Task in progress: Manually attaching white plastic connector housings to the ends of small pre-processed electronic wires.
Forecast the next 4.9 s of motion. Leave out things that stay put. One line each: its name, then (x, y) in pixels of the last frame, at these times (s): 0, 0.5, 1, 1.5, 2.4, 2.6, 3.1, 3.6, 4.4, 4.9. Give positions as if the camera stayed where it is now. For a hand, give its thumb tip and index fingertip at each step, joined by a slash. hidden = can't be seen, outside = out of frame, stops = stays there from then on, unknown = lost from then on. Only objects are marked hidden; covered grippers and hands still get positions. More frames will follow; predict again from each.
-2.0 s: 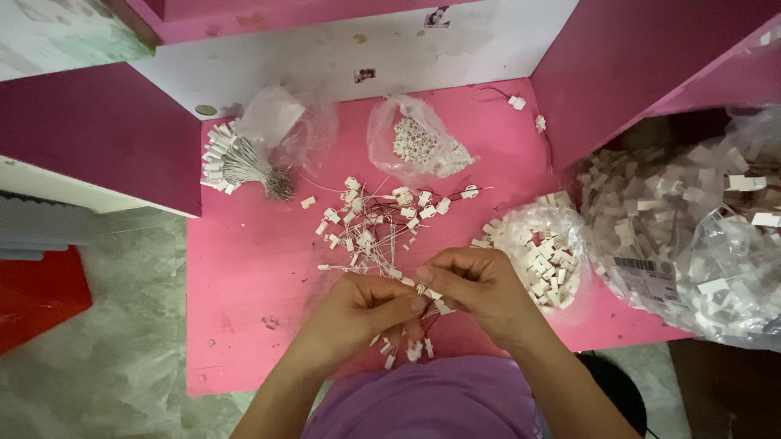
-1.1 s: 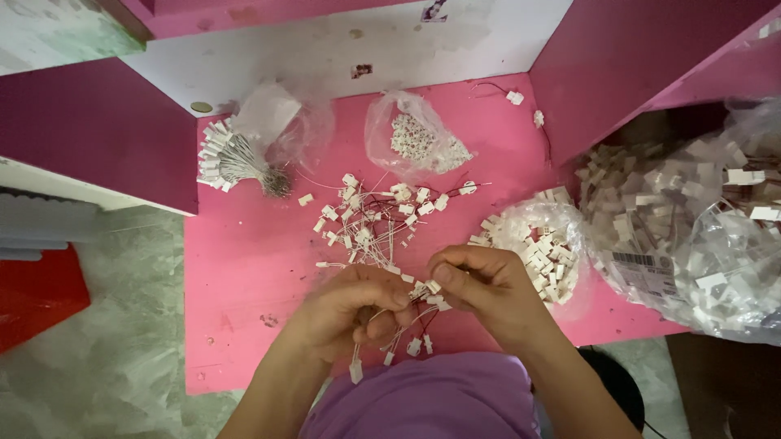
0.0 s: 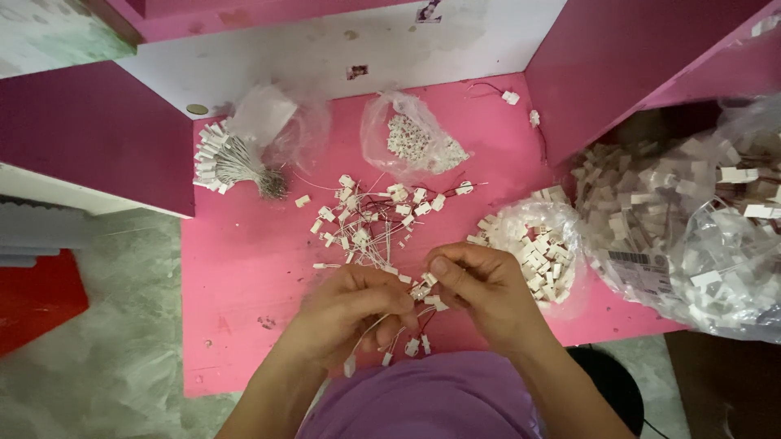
wire harness with white connectors: (420, 290) (418, 292) (422, 289) (423, 286) (438, 282) (423, 300) (428, 314) (438, 285) (445, 275) (449, 279)
left hand: (400, 298)/(408, 309) (399, 297)/(405, 309) (411, 295)/(416, 311) (415, 294)/(421, 308) (421, 293)/(422, 292) (379, 255)/(384, 250) (407, 246)/(400, 241) (434, 264)/(441, 250) (446, 284)/(444, 266) (450, 286)/(451, 269)
right hand: (440, 263)/(428, 266) (439, 267)/(429, 273) (437, 264)/(426, 265) (434, 271)/(424, 270) (461, 268)/(448, 258) (462, 272)/(453, 277) (459, 283)/(455, 297) (450, 264)/(440, 272) (469, 260)/(464, 265) (459, 265)/(461, 273)

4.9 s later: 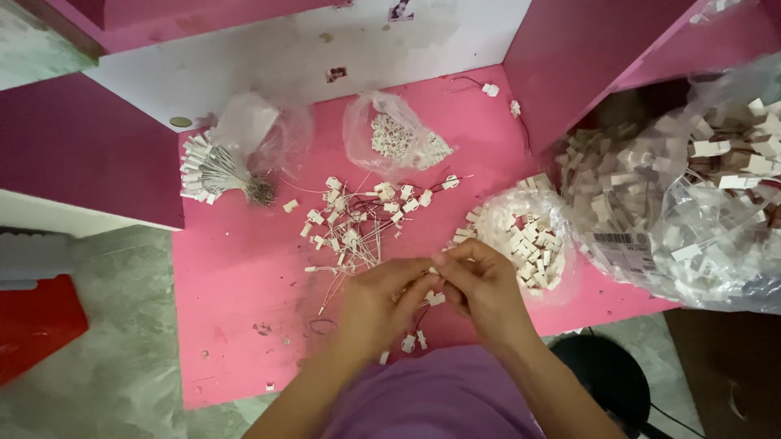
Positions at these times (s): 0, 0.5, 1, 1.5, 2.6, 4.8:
wire harness with white connectors: (432, 272) (418, 319) hidden hidden hidden hidden
bunch of wire harnesses with white connectors: (412, 327) (414, 319) (439, 312) outside outside hidden
left hand: (432, 278)/(433, 262) (420, 326)/(397, 286) (439, 346)/(436, 313) (422, 295)/(421, 276) (735, 210)/(741, 196) (460, 238)/(459, 233)
right hand: (442, 257)/(445, 266) (428, 322)/(420, 330) (436, 304)/(428, 315) outside (767, 202)/(761, 169) outside/(771, 229)

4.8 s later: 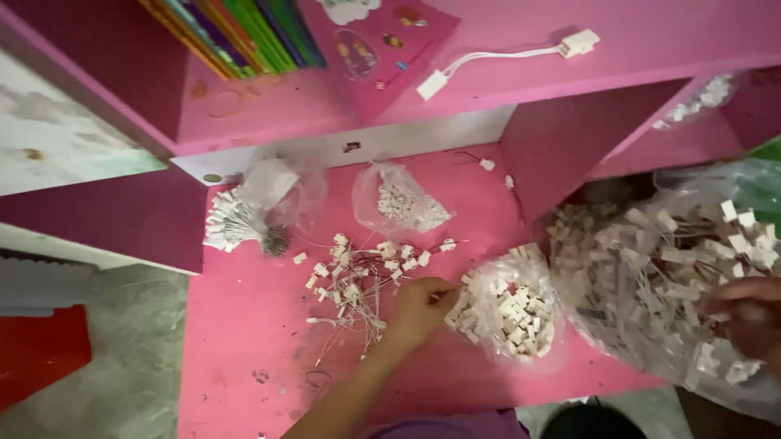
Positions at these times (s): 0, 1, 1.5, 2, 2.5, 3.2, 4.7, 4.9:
red wire lead with white plug: hidden (420, 251) (416, 257) (427, 288) (418, 330) (410, 334) (425, 351) (437, 357)
handful of white connector housings: hidden hidden hidden hidden hidden (522, 302) (485, 340) (491, 321)
left hand: (455, 295)/(454, 289) (439, 263)/(437, 247) (422, 275)/(420, 257) (428, 294)/(433, 286) (420, 341)/(423, 336) (413, 341)/(419, 333) (434, 311)/(449, 313) (448, 326)/(462, 331)
right hand: (752, 338)/(737, 311) (537, 328)/(521, 314) (529, 325)/(523, 311) (503, 308)/(502, 284) (507, 318)/(505, 288) (512, 297)/(510, 296) (472, 359)/(453, 342) (471, 307)/(458, 312)

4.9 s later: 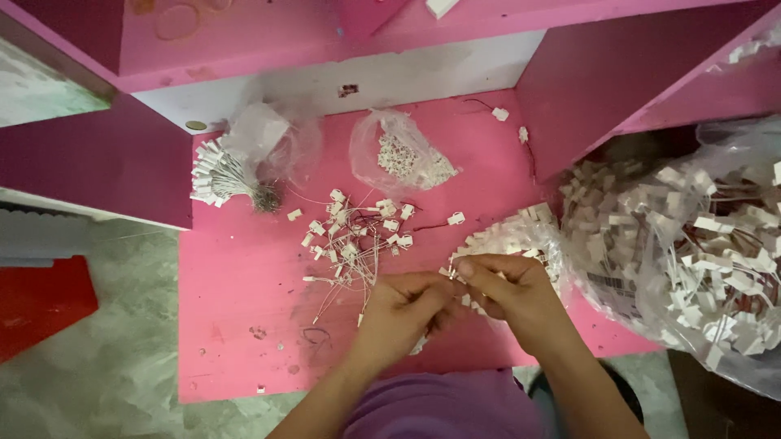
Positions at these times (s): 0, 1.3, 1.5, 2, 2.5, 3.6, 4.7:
red wire lead with white plug: (431, 320) (429, 329) (417, 330) (417, 328) (447, 306) (454, 298) (438, 294)
handful of white connector housings: (491, 283) (490, 278) (482, 288) (482, 291) (495, 299) (507, 295) (504, 280)
left hand: (444, 288)/(459, 293) (443, 298)/(460, 308) (434, 295)/(443, 310) (436, 297)/(442, 317) (446, 308)/(442, 330) (446, 297)/(440, 321) (419, 267)/(422, 273)
right hand: (469, 268)/(456, 273) (457, 270)/(455, 280) (494, 258)/(462, 259) (477, 280)/(455, 258) (489, 277)/(470, 270) (491, 265)/(473, 279) (483, 267)/(472, 271)

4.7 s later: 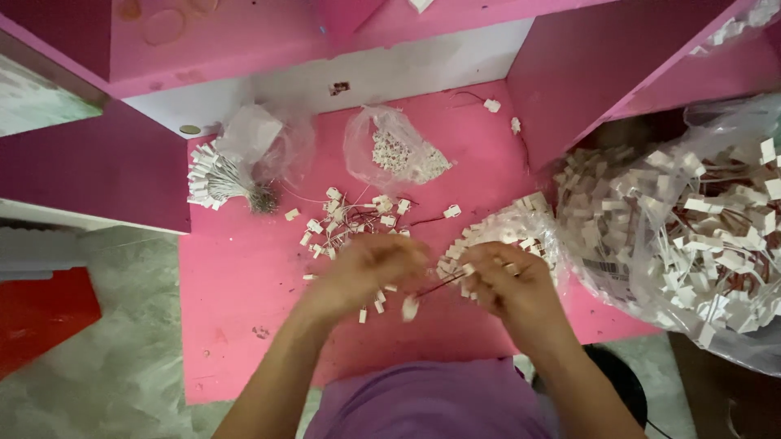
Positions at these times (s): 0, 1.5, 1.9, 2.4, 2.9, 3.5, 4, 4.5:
red wire lead with white plug: (433, 289) (416, 300) (432, 279) (428, 284) (433, 303) (380, 356) (399, 360) (418, 321)
handful of white connector housings: (498, 273) (461, 289) (473, 276) (467, 282) (469, 287) (390, 326) (405, 313) (450, 274)
white two-wire lead with plug: (324, 281) (324, 281) (324, 281) (324, 281) (318, 287) (354, 306) (357, 292) (363, 324)
left hand: (414, 262)/(417, 268) (427, 269)/(432, 254) (432, 285)/(438, 263) (428, 289)/(429, 270) (315, 291)/(313, 279) (357, 287)/(369, 289) (349, 264)/(361, 259) (387, 288)/(397, 295)
right hand: (477, 261)/(466, 265) (443, 266)/(433, 269) (450, 267)/(451, 267) (449, 266)/(454, 277) (459, 265)/(452, 274) (371, 308)/(366, 319) (380, 311)/(376, 320) (417, 262)/(410, 266)

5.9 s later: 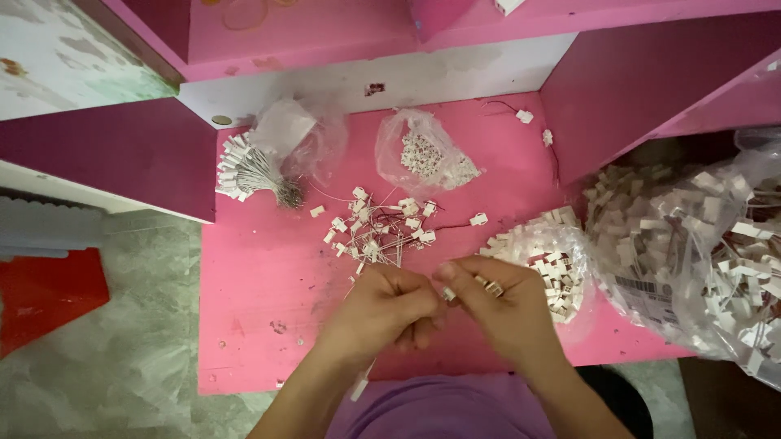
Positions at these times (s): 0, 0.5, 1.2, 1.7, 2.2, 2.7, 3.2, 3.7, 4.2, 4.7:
red wire lead with white plug: (439, 307) (439, 303) (429, 307) (401, 328) (404, 308) (421, 287) (382, 276) (302, 303) stops
handful of white connector housings: (489, 287) (486, 285) (476, 289) (437, 305) (459, 290) (468, 282) (458, 278) (492, 255) (498, 284) (475, 325)
white two-wire lead with plug: (382, 348) (387, 342) (416, 322) (383, 347) (389, 340) (397, 301) (326, 318) (288, 327) (288, 318) (288, 318)
red wire lead with white plug: (467, 223) (467, 223) (467, 223) (467, 223) (467, 223) (467, 223) (467, 223) (469, 228) (456, 253) (436, 287)
left hand: (434, 301)/(436, 322) (433, 300)/(442, 317) (349, 279)/(350, 277) (397, 293)/(393, 282) (417, 293)/(422, 276) (426, 292)/(431, 272) (378, 282)/(377, 271) (317, 283)/(307, 283) (420, 275)/(422, 267) (434, 275)/(436, 275)
right hand: (453, 270)/(444, 272) (448, 268)/(436, 272) (464, 265)/(459, 284) (419, 284)/(415, 296) (437, 277)/(427, 286) (447, 266)/(455, 279) (432, 274)/(432, 288) (478, 242)/(484, 210) (474, 265)/(474, 267) (449, 295)/(445, 313)

